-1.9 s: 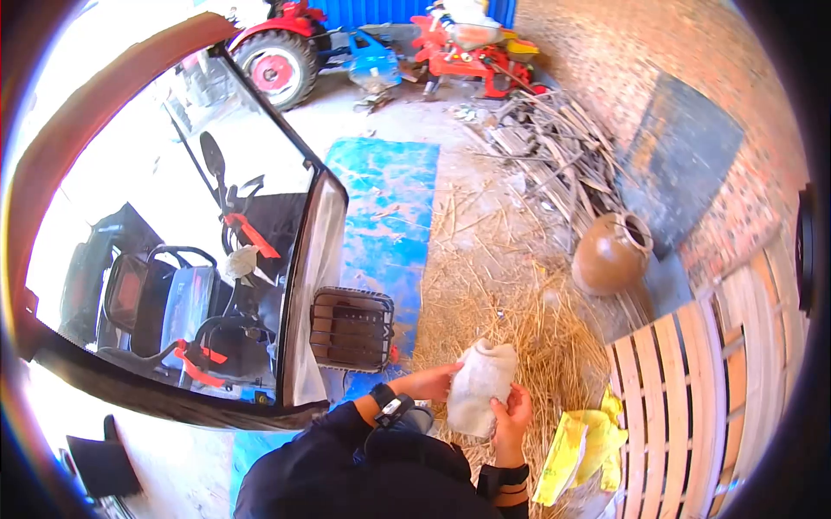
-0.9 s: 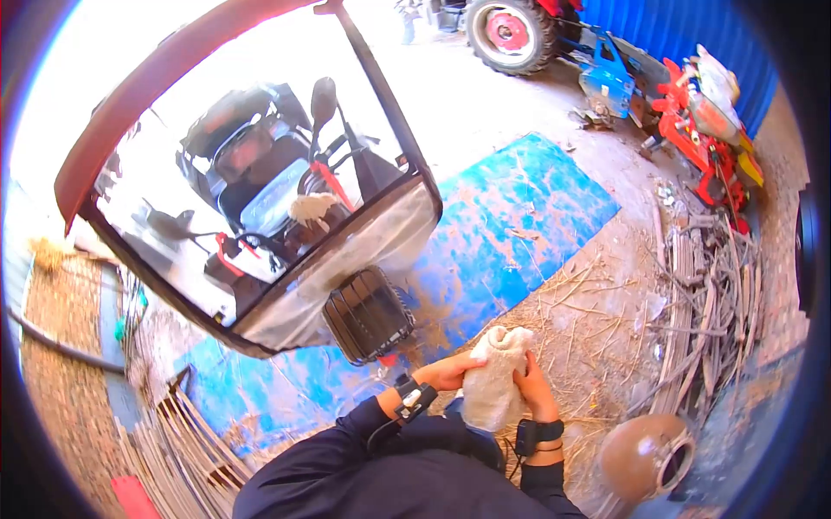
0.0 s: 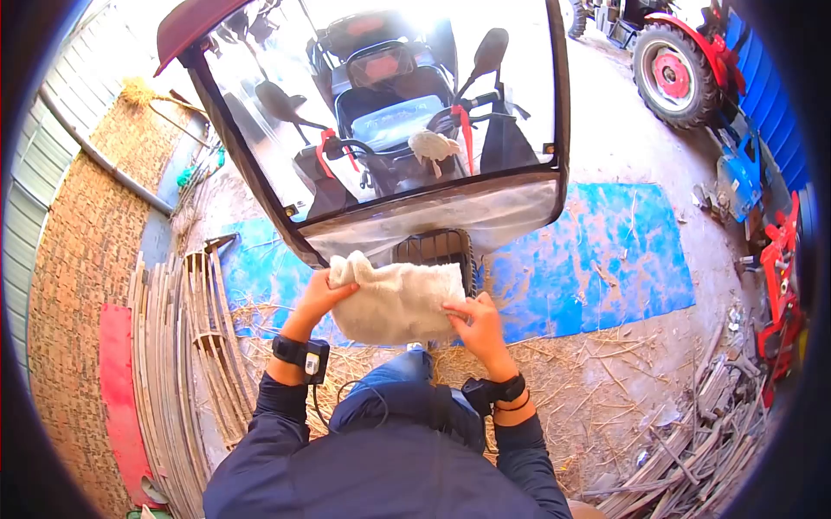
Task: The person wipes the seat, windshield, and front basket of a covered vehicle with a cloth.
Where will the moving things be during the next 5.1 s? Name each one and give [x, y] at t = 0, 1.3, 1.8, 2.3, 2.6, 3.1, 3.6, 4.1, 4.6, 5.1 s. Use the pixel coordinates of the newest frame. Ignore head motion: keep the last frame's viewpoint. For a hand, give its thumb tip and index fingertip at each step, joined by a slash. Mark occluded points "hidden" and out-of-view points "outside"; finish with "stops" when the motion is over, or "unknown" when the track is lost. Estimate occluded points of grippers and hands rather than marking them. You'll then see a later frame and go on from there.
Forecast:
off-white cleaning cloth: [396, 300] [348, 104] [413, 18] [503, 136] outside outside [521, 48] [522, 126] [473, 160] [467, 95]
left hand: [359, 288]/[361, 276] [368, 186]/[357, 149] [414, 60]/[406, 22] [480, 168]/[493, 139] [465, 6]/outside [489, 5]/outside [520, 54]/[531, 34] [514, 142]/[533, 120] [450, 195]/[467, 168] [448, 107]/[462, 85]
right hand: [454, 314]/[450, 302] [358, 114]/[335, 87] [434, 30]/outside [509, 158]/[530, 127] [483, 15]/outside [502, 25]/outside [521, 77]/[545, 59] [523, 154]/[543, 141] [486, 191]/[496, 174] [476, 113]/[485, 97]

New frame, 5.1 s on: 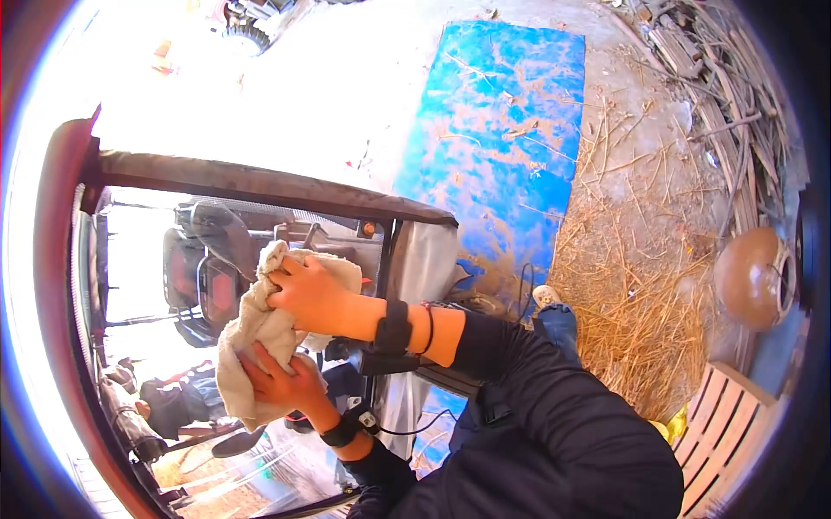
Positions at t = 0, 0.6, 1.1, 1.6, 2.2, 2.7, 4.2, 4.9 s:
off-white cleaning cloth: [269, 331] [265, 315] [353, 333] [437, 243] [380, 364] [395, 387] [505, 343] [486, 407]
left hand: [280, 358]/[254, 341] [282, 326]/[251, 315] [368, 353]/[352, 332] [441, 275]/[450, 254] [392, 386]/[391, 369] [392, 415]/[391, 400] [467, 354]/[469, 332] [471, 404]/[469, 389]
right hand: [294, 320]/[274, 305] [296, 306]/[282, 288] [392, 343]/[375, 320] [451, 261]/[458, 236] [381, 378]/[376, 365] [403, 397]/[403, 367] [523, 312]/[512, 302] [497, 391]/[500, 384]

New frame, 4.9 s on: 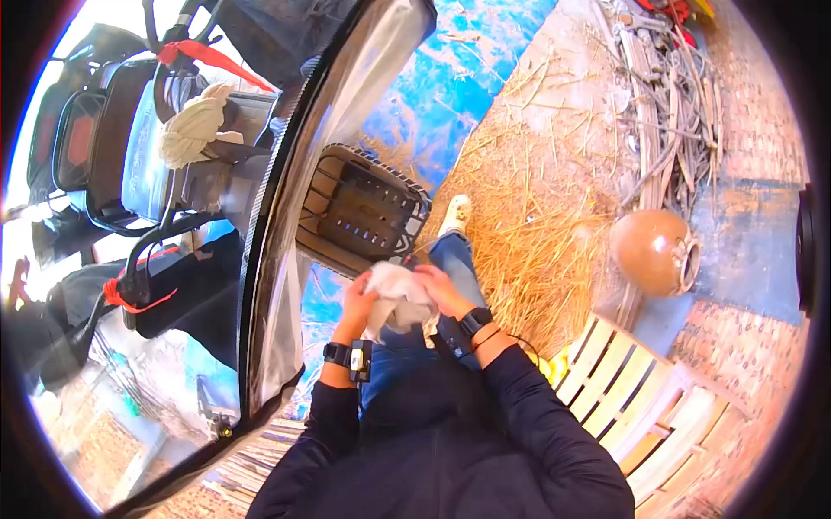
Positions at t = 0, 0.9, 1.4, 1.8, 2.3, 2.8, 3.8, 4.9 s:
off-white cleaning cloth: [397, 297] [327, 216] [315, 195] [306, 190] [373, 225] [336, 228] [369, 250] [380, 197]
left hand: [379, 292]/[373, 271] [331, 234]/[313, 213] [315, 198]/[305, 178] [308, 190]/[300, 176] [377, 244]/[377, 222] [332, 241]/[332, 224] [364, 279]/[363, 253] [382, 228]/[399, 201]
right hand: [414, 275]/[414, 268] [413, 215]/[430, 210] [413, 215]/[426, 211] [412, 214]/[423, 214] [411, 217]/[423, 216] [418, 207]/[427, 184] [415, 203]/[413, 181] [411, 197]/[423, 178]

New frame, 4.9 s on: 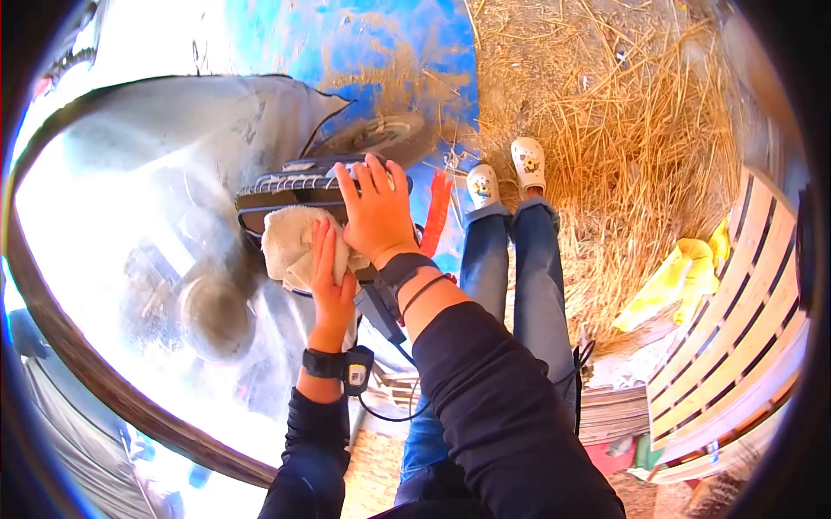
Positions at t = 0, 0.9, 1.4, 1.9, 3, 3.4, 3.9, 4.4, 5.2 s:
off-white cleaning cloth: [301, 247] [333, 260] [311, 251] [293, 262] [543, 260] [467, 250] [423, 205] [432, 235] [478, 284]
left hand: [341, 275]/[334, 228] [359, 270]/[334, 240] [284, 259]/[277, 234] [282, 270]/[271, 271] [290, 150]/[286, 142] [303, 153]/[303, 146] [312, 162]/[308, 150] [310, 162]/[307, 150] [306, 156]/[303, 147]
right hand: [353, 201]/[342, 165] [450, 270]/[464, 242] [345, 302]/[340, 270] [314, 308]/[295, 286] [546, 271]/[570, 241] [469, 256]/[472, 216] [416, 229]/[408, 199] [424, 255]/[423, 230] [491, 281]/[485, 252]

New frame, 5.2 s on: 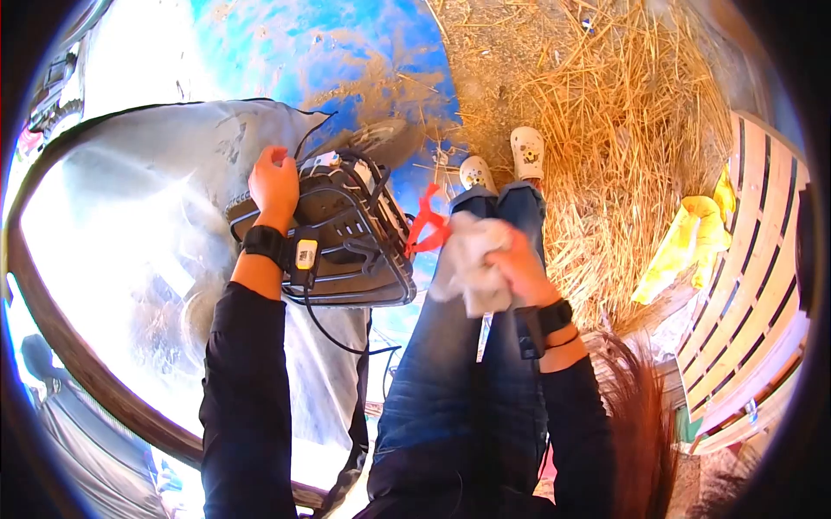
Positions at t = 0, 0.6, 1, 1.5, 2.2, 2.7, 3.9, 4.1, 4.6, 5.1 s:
off-white cleaning cloth: [474, 262] [444, 199] [434, 194] [487, 188] [405, 184] [438, 190] [480, 229] [484, 246] [270, 215] [254, 208]
left hand: [286, 160]/[283, 153] [280, 159]/[280, 153] [276, 159]/[279, 154] [273, 159]/[278, 157] [278, 157]/[284, 157] [280, 156]/[283, 157] [261, 253]/[237, 240] [275, 259]/[252, 248] stops
right hand: [487, 257]/[476, 229] [439, 234]/[426, 220] [418, 254]/[422, 213] [486, 185]/[489, 175] [404, 208]/[392, 197] [432, 196]/[442, 162] [496, 256]/[519, 223] [461, 277]/[492, 248] [317, 266]/[316, 262] [272, 249]/[237, 236]

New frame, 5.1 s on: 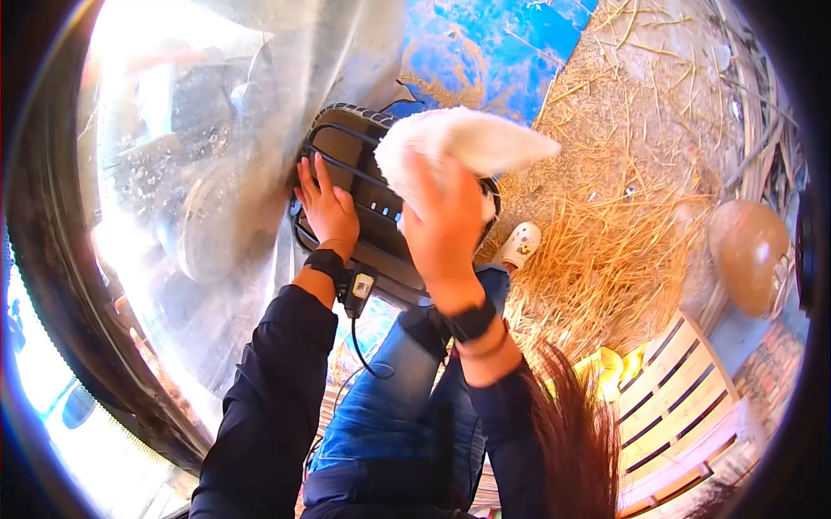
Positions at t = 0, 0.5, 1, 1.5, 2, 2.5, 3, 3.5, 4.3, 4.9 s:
off-white cleaning cloth: [454, 149] [496, 205] [580, 401] [549, 413] [551, 410] [549, 411] [542, 416] [543, 412] [544, 405] [507, 325]
right hand: [416, 192]/[414, 153] [486, 276]/[483, 243] [568, 429]/[586, 414] [550, 439]/[568, 423] [552, 438]/[572, 420] [549, 439]/[568, 421] [544, 443]/[562, 425] unknown

